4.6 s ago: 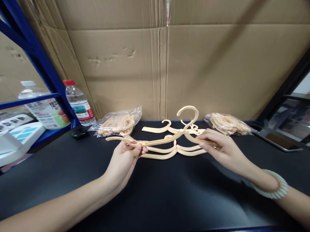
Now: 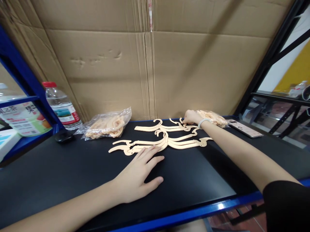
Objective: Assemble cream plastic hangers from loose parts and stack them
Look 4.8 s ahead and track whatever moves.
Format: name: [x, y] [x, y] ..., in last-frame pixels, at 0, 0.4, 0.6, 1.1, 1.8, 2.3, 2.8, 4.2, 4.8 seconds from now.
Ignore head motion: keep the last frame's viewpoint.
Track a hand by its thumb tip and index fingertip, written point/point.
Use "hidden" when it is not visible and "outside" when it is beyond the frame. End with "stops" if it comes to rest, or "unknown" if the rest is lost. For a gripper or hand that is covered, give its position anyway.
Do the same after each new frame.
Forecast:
cream plastic folding hanger: [159, 128] [159, 128] [159, 128] [159, 128] [160, 128] [166, 118] [176, 129] [170, 125] [165, 146]
small cream hanger end piece: [183, 122] [183, 115] [172, 120] [155, 151] [127, 137] [120, 135] [125, 139] [117, 145] [118, 159]
left hand: [160, 179]/[166, 160] [157, 172]/[165, 157] [157, 157]/[161, 144] [159, 152]/[159, 149] [139, 137]/[134, 140] [135, 137]/[134, 136] [136, 140]/[137, 143] [137, 145]/[135, 146] [150, 181]/[160, 169]
right hand: [181, 121]/[185, 122] [182, 114]/[183, 114] [173, 123]/[174, 119] [157, 152]/[160, 145] [170, 131]/[169, 133] [178, 122]/[175, 121] [183, 133]/[179, 134] [183, 136]/[177, 131] [178, 151]/[173, 152]

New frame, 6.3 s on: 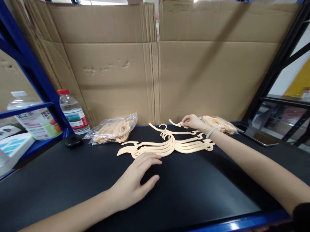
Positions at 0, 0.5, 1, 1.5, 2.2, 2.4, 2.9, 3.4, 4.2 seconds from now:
cream plastic folding hanger: [165, 131] [165, 131] [165, 132] [171, 119] [183, 139] [185, 141] [183, 141] [182, 144] [179, 141]
small cream hanger end piece: [178, 125] [150, 158] [132, 154] [126, 147] [132, 142] [133, 142] [134, 143] [136, 143] [125, 149]
left hand: [156, 175]/[163, 165] [152, 158]/[152, 158] [142, 149]/[141, 160] [144, 150]/[140, 151] [145, 148]/[143, 150] [145, 148]/[143, 152] [143, 151]/[142, 154] [145, 152]/[142, 155] [143, 151]/[137, 152]
right hand: [180, 124]/[182, 125] [152, 159]/[153, 153] [177, 134]/[176, 134] [187, 123]/[185, 123] [193, 143]/[188, 144] [194, 145]/[190, 146] [194, 145]/[188, 145] [194, 146]/[188, 147] [190, 150]/[185, 149]

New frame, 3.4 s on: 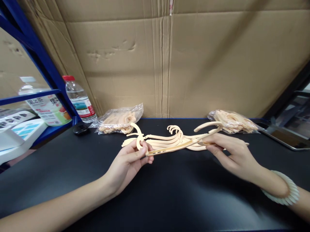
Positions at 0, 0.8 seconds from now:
small cream hanger end piece: [140, 137] [127, 142]
left hand: [150, 147]/[147, 151] [148, 145]/[141, 146]
right hand: [210, 145]/[201, 144] [204, 148]/[198, 146]

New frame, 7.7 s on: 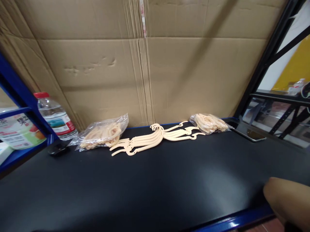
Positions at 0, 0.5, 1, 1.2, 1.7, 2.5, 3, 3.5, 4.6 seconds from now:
cream plastic folding hanger: [163, 137] [163, 137] [163, 137] [163, 138] [166, 133] [164, 136] [162, 136] [158, 133] [166, 179]
small cream hanger end piece: [126, 151] [126, 151] [126, 151] [126, 151] [127, 151] [138, 157] [135, 155] [134, 153] [154, 160]

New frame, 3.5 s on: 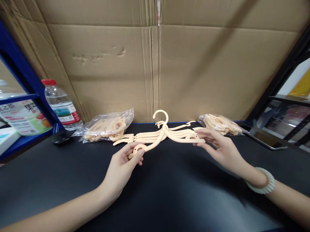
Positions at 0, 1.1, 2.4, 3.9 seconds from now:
cream plastic folding hanger: [165, 130] [173, 182] [168, 179] [169, 179]
small cream hanger end piece: [138, 149] [160, 159] [163, 162] [160, 168]
left hand: [146, 148]/[145, 146] [163, 165]/[159, 157] [159, 169]/[158, 154] [149, 169]/[160, 162]
right hand: [199, 142]/[194, 133] [185, 173]/[173, 166] [183, 182]/[172, 164] [193, 145]/[193, 147]

